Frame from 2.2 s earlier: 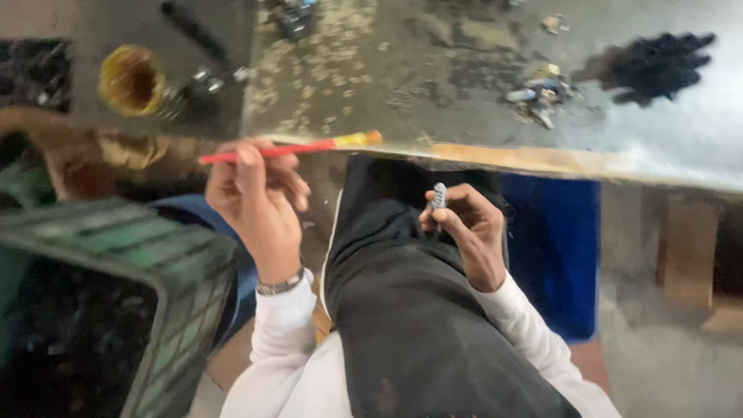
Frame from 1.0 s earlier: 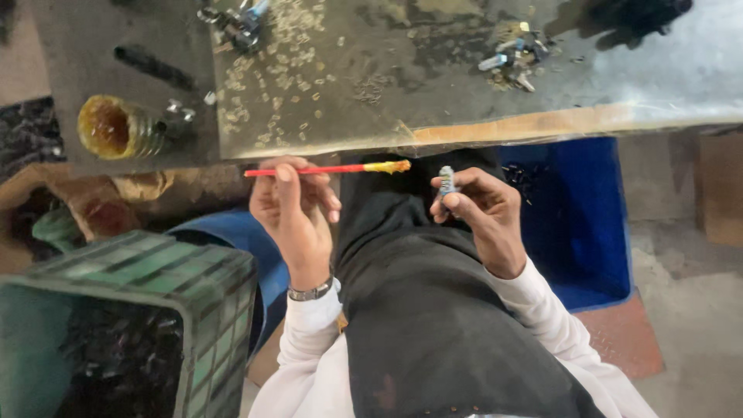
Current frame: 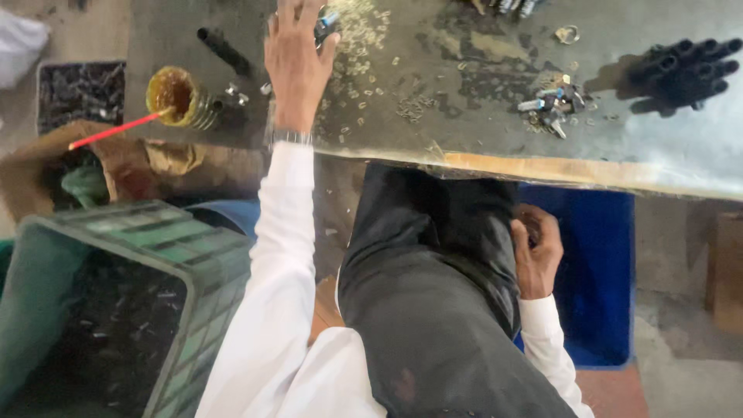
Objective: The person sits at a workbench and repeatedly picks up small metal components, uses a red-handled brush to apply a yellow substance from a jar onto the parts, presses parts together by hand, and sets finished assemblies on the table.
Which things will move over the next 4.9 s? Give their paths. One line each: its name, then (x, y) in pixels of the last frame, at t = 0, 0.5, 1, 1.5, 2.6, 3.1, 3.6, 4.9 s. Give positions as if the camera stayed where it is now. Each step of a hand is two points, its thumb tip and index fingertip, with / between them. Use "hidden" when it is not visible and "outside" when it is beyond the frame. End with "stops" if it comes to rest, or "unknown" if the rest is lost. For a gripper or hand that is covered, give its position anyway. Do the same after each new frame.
red-handled brush: (122, 128) (122, 128) (122, 128) (122, 128) (122, 128) (122, 128) (122, 128) (244, 137)
silver lock cylinder with key: hidden (317, 89) (463, 219) (473, 219) (462, 203) (459, 207) (453, 213) (425, 195)
left hand: (340, 23)/outside (325, 96)/(319, 86) (401, 136)/(413, 111) (425, 155)/(425, 130) (445, 195)/(443, 180) (450, 200)/(447, 193) (447, 208)/(446, 196) (205, 141)/(219, 136)
right hand: (513, 216)/(523, 202) (467, 228)/(469, 211) (448, 217)/(440, 217) (478, 223)/(455, 217) (460, 215)/(458, 209) (457, 221)/(452, 213) (457, 228)/(458, 211) (428, 206)/(431, 198)

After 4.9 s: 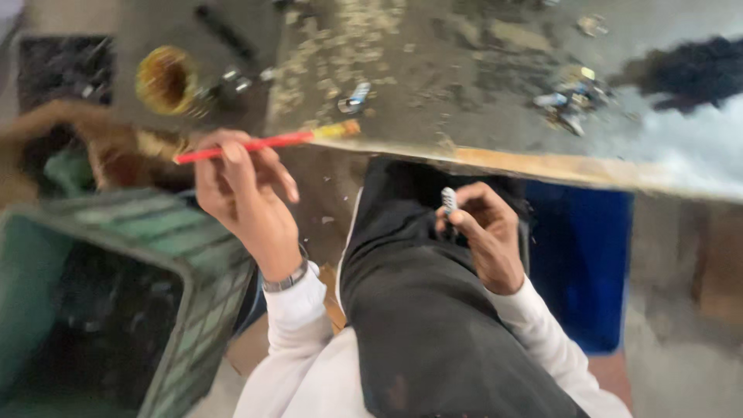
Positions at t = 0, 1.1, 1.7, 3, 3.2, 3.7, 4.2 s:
red-handled brush: (267, 143) (402, 176) (110, 116) (133, 134) stops
silver lock cylinder with key: (449, 202) (481, 206) (570, 236) hidden hidden hidden hidden
silver lock cylinder with key: (358, 95) (358, 95) (358, 95) (401, 134) (491, 211) (491, 220) (490, 198)
left hand: (227, 147)/(240, 141) (376, 163)/(381, 163) (113, 114)/(69, 116) (397, 150)/(389, 141) (468, 211)/(461, 201) (448, 168)/(446, 134) (458, 187)/(459, 179)
right hand: (452, 214)/(454, 206) (485, 215)/(487, 209) (563, 227)/(573, 216) (540, 250)/(483, 277) (501, 209)/(485, 181) (483, 219)/(470, 225) (471, 200)/(466, 198)

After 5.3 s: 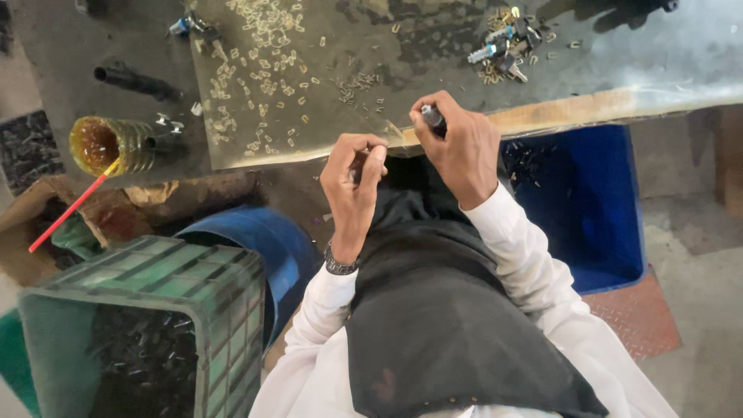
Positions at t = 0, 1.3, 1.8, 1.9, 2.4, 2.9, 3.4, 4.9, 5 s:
red-handled brush: (74, 206) (74, 206) (74, 206) (74, 206) (74, 206) (74, 206) hidden (46, 208) (11, 229)
silver lock cylinder with key: (431, 115) (441, 178) (440, 181) (439, 181) (443, 185) (444, 213) (464, 200) (311, 224) (298, 218)
left hand: (379, 150)/(379, 149) (424, 187)/(421, 177) (427, 187)/(422, 177) (428, 186)/(423, 178) (429, 190)/(423, 183) (433, 219)/(429, 204) (455, 200)/(457, 190) (36, 212)/(51, 206) outside/(28, 228)
right hand: (415, 114)/(423, 109) (437, 188)/(456, 181) (438, 190)/(451, 194) (440, 190)/(449, 193) (444, 194)/(450, 197) (453, 226)/(453, 228) (465, 215)/(468, 195) (322, 226)/(310, 219) (309, 223)/(301, 216)

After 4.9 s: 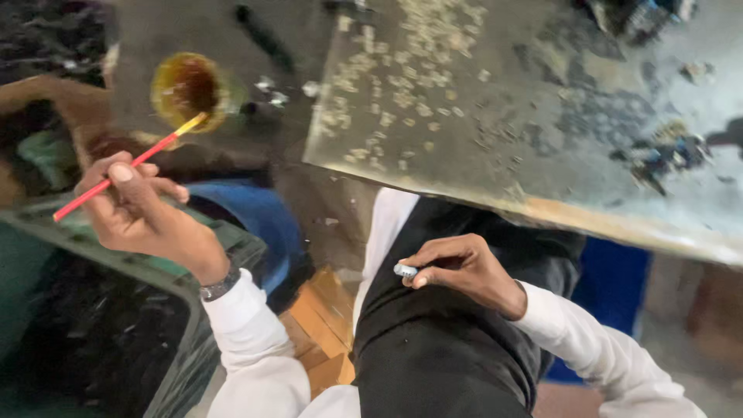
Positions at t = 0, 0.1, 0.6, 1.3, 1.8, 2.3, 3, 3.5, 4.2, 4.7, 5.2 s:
red-handled brush: (131, 166) (90, 187) (417, 248) (444, 259) (416, 251) (414, 250) (145, 180) (146, 137) stops
silver lock cylinder with key: (406, 272) (398, 261) (504, 258) (530, 273) (517, 261) (515, 264) (542, 254) hidden hidden hidden hidden
silver lock cylinder with key: hidden hidden hidden hidden hidden hidden hidden hidden (579, 289) (565, 312) (551, 290)
left hand: (111, 164)/(124, 157) (62, 191)/(94, 183) (386, 253)/(392, 243) (443, 270)/(441, 259) (416, 267)/(413, 256) (415, 260)/(413, 254) (137, 232)/(142, 212) (387, 106)/(359, 125) (533, 278)/(536, 270) (523, 236)/(531, 207) (526, 280)/(529, 272)
right hand: (418, 278)/(406, 265) (408, 271)/(399, 259) (513, 270)/(512, 262) (538, 284)/(540, 278) (529, 275)/(528, 267) (525, 276)/(523, 270) (545, 270)/(562, 254) (617, 181)/(647, 155) (562, 275)/(499, 270) (544, 296)/(515, 295) (523, 290)/(525, 275)

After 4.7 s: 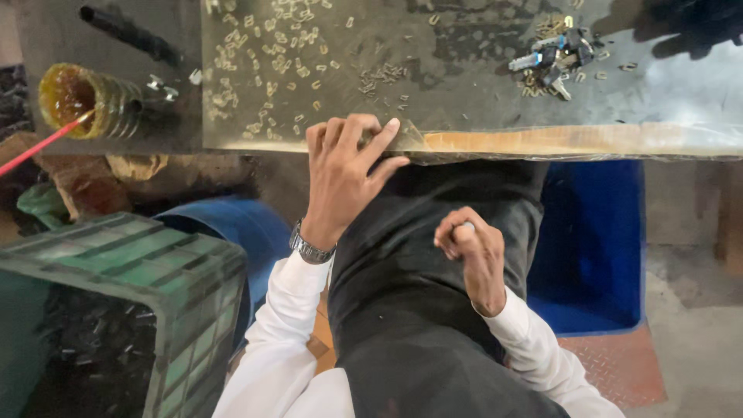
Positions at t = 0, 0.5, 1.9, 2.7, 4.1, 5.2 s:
red-handled brush: (44, 144) (44, 144) (44, 144) (17, 147) (320, 197) (329, 197)
silver lock cylinder with key: (467, 230) (426, 206) (429, 216) (403, 225) (418, 211) (422, 208)
left hand: (403, 160)/(394, 126) (413, 203)/(409, 193) (423, 219)/(417, 209) outside (279, 189)/(298, 193) (289, 188)/(308, 193)
right hand: (455, 221)/(435, 230) (426, 218)/(429, 203) (430, 226)/(439, 218) (405, 233)/(411, 213) (414, 223)/(433, 207) (417, 215)/(437, 209)

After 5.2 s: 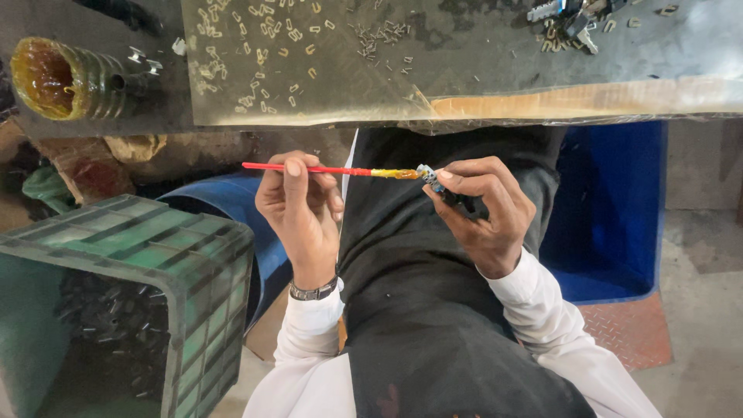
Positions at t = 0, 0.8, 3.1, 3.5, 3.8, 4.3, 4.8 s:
red-handled brush: (332, 171) (111, 178) (38, 116) (38, 116) (38, 116) (38, 116) hidden
left hand: (288, 162)/(310, 166) (53, 204)/(91, 187) unknown
right hand: (427, 187)/(449, 180) (422, 181)/(439, 171) (407, 62)/(418, 5) (407, 58)/(419, 4) (407, 54)/(421, 2) (411, 51)/(426, 5) (414, 53)/(430, 10)

